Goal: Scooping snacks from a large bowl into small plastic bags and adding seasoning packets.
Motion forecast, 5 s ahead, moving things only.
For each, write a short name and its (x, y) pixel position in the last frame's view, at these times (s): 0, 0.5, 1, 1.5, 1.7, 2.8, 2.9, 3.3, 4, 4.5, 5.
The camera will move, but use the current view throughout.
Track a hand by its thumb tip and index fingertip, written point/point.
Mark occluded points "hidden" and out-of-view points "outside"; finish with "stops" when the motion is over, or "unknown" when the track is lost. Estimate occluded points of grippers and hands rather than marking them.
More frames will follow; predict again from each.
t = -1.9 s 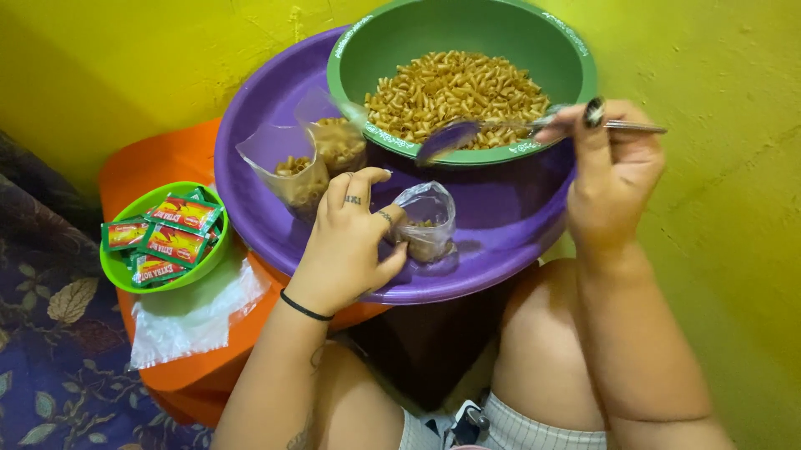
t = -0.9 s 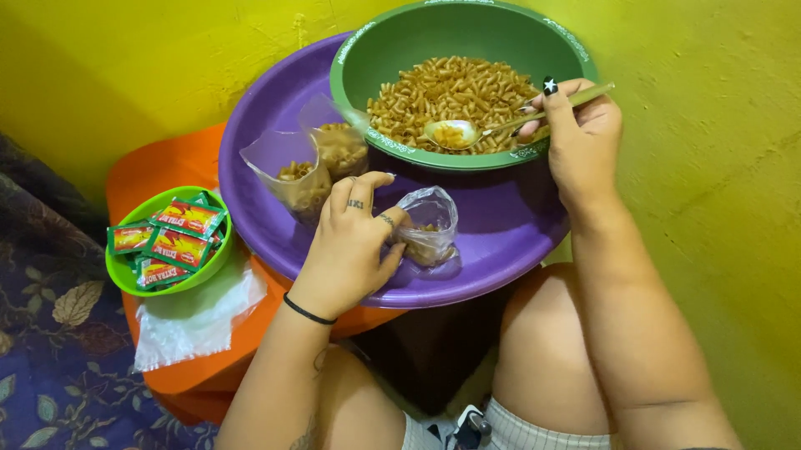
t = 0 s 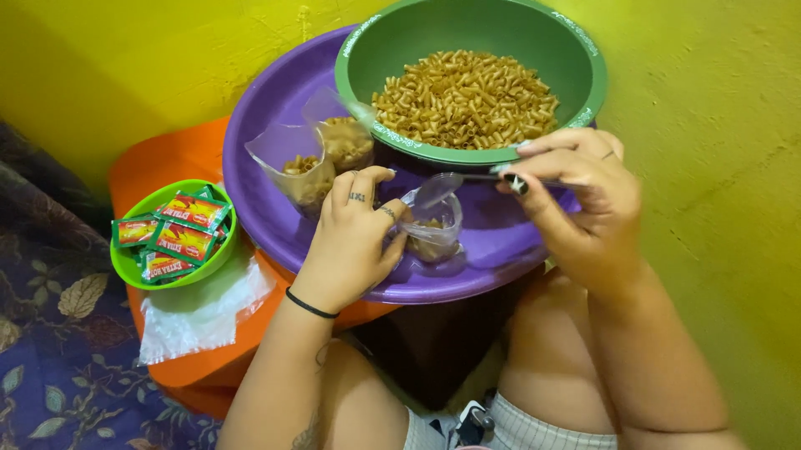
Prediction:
metal spoon: (496, 179) (480, 204) (468, 203) (480, 203) (478, 200) (481, 206) (491, 202) (489, 202) (476, 208) (502, 182) (510, 132)
left hand: (398, 234)/(402, 215) (411, 249)/(412, 215) (416, 248)/(415, 226) (405, 228)/(405, 216) (406, 242)/(411, 215) (400, 222)/(402, 212) (390, 221)/(402, 206) (390, 223)/(397, 208) (409, 233)/(415, 219) (398, 219)/(405, 210) (405, 246)/(406, 222)
right hand: (513, 183)/(511, 175) (499, 206)/(497, 203) (481, 207)/(479, 203) (493, 198)/(491, 196) (491, 199)/(488, 203) (498, 205)/(497, 207) (512, 201)/(508, 208) (509, 200)/(507, 202) (493, 206)/(494, 204) (518, 179)/(523, 174) (528, 119)/(525, 125)

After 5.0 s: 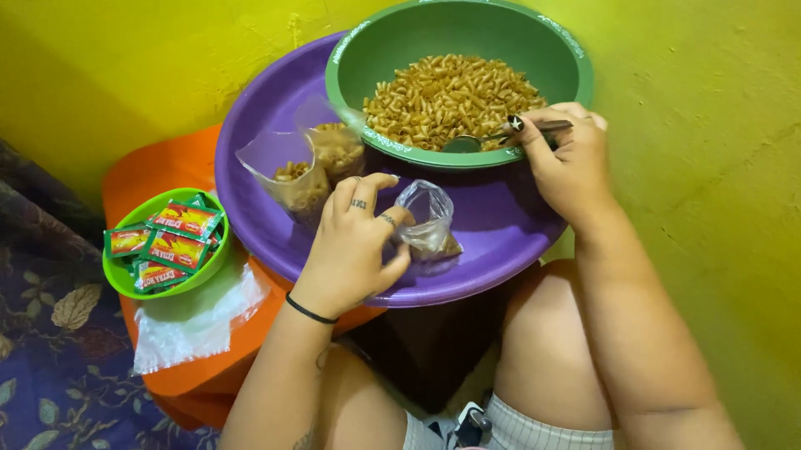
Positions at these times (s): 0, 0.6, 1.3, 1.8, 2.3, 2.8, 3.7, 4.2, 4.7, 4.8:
metal spoon: (503, 136) (491, 140) (522, 127) (493, 167) (491, 207) (466, 218) (480, 207) (473, 207) (515, 135) (545, 111)
left hand: (401, 248)/(402, 225) (388, 233)/(400, 214) (388, 234)/(397, 212) (391, 225)/(396, 206) (383, 223)/(386, 212) (385, 229)/(390, 221) (399, 237)/(392, 216) (405, 241)/(409, 221) (396, 232)/(402, 211) (388, 229)/(399, 207)
right hand: (520, 123)/(518, 129) (502, 123)/(500, 130) (556, 102)/(550, 106) (506, 154)/(507, 148) (503, 203)/(506, 213) (480, 220)/(481, 213) (498, 207)/(498, 212) (487, 210)/(488, 204) (532, 105)/(532, 114) (579, 77)/(555, 94)

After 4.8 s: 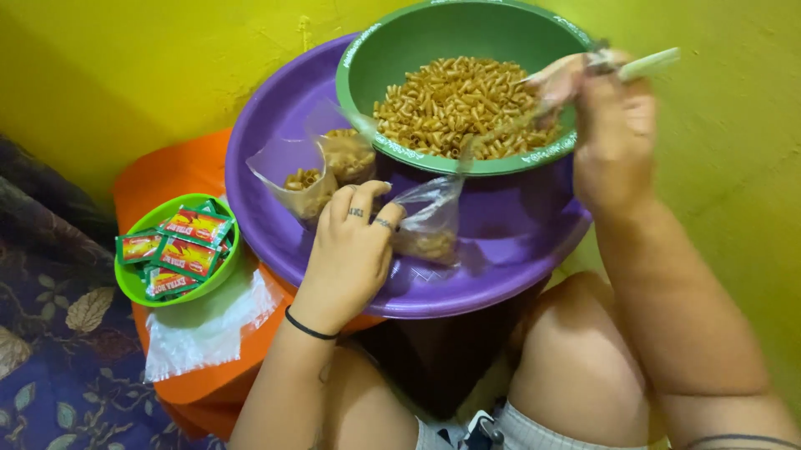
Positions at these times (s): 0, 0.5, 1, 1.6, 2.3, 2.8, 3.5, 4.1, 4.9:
metal spoon: (551, 108) (560, 219) (468, 206) (505, 187) (537, 214) (543, 172) (551, 112) (516, 133) (516, 166)
left hand: (386, 233)/(397, 210) (412, 236)/(407, 263) (407, 250)/(389, 224) (390, 212)/(383, 206) (390, 232)/(414, 231) (404, 238)/(427, 214) (407, 240)/(428, 216) (410, 242)/(429, 216) (407, 241)/(416, 221)
right hand: (587, 70)/(561, 90) (445, 215)/(459, 215) (444, 226)/(446, 230) (470, 194)/(461, 196) (461, 227)/(439, 226) (473, 217)/(467, 218) (549, 104)/(553, 107) (541, 97)/(531, 116) (545, 131)/(540, 139)

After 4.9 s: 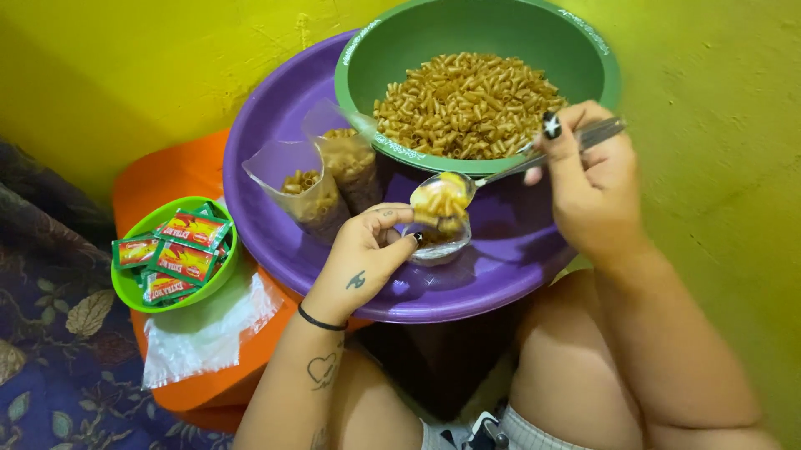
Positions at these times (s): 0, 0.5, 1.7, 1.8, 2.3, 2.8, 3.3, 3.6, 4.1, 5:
metal spoon: (518, 167) (498, 198) (486, 262) (483, 258) (478, 255) (487, 250) (485, 252) (484, 257) (482, 245) (485, 244)
left hand: (409, 244)/(418, 223) (418, 266)/(400, 219) (431, 272)/(423, 199) (437, 276)/(425, 198) (429, 274)/(431, 204) (420, 264)/(430, 200) (433, 274)/(426, 197) (427, 269)/(430, 199) (429, 276)/(422, 195) (436, 281)/(430, 187)
right hand: (548, 131)/(543, 139) (509, 205)/(507, 205) (465, 264)/(467, 247) (467, 263)/(468, 248) (468, 264)/(463, 248) (486, 257)/(481, 244) (476, 256)/(470, 243) (470, 261)/(462, 249) (471, 249)/(464, 236) (490, 255)/(484, 251)

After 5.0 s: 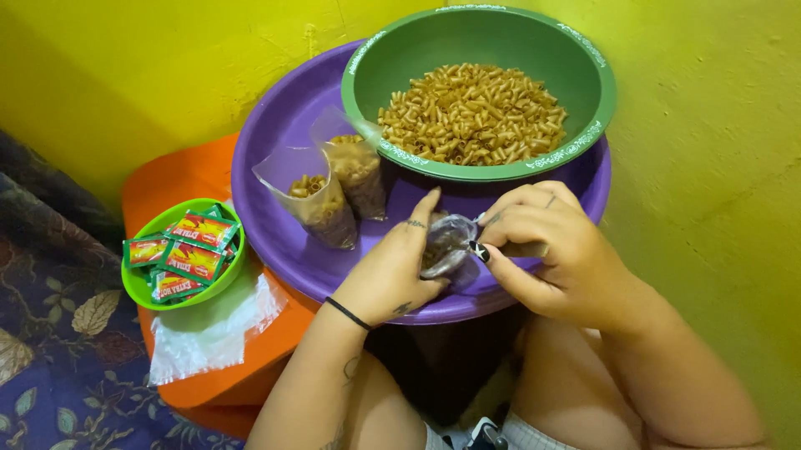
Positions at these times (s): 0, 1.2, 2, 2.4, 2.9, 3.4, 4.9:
metal spoon: (488, 247) (477, 232) (476, 234) (481, 233) (483, 246) (483, 251) (523, 138)
left hand: (438, 284)/(434, 191) (427, 273)/(419, 192) (448, 288)/(425, 193) (433, 274)/(436, 192) (422, 284)/(426, 205) (440, 284)/(432, 201) (413, 252)/(433, 237)
right hand: (494, 259)/(488, 254) (493, 247)/(483, 232) (491, 243)/(485, 235) (500, 245)/(490, 232) (486, 261)/(473, 245) (487, 267)/(477, 253) (549, 100)/(532, 132)

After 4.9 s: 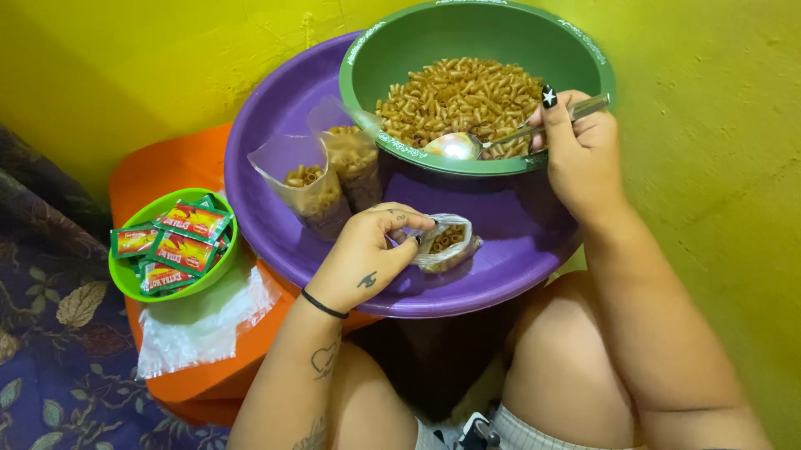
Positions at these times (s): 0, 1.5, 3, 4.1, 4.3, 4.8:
metal spoon: (521, 132) (481, 239) (496, 233) (508, 217) (493, 228) (511, 205)
left hand: (409, 245)/(430, 230) (403, 241)/(407, 222) (412, 252)/(415, 230) (403, 241)/(430, 224) stops
right hand: (547, 95)/(529, 127) (490, 263)/(490, 254) (513, 235)/(512, 239) (530, 221)/(530, 214) (506, 233)/(508, 228) (531, 196)/(530, 204)

